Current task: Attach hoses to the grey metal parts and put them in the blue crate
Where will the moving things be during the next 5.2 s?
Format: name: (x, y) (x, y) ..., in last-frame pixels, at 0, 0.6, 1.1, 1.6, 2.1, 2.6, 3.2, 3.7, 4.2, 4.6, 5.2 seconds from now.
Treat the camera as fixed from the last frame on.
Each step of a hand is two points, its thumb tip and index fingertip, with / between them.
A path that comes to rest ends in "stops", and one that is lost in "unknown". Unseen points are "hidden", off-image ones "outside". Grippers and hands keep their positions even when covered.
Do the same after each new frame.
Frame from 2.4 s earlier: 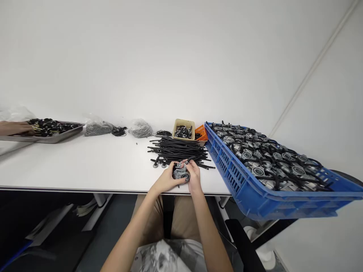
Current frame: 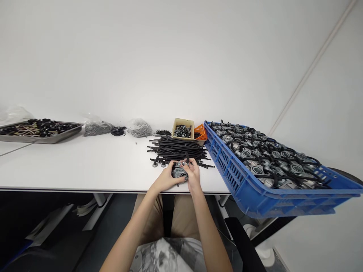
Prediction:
right hand: (183, 163)/(186, 161) (185, 163)/(185, 163) (185, 162)/(185, 162) (188, 161)/(183, 159) (184, 161)/(187, 163) (186, 162)/(184, 162) stops

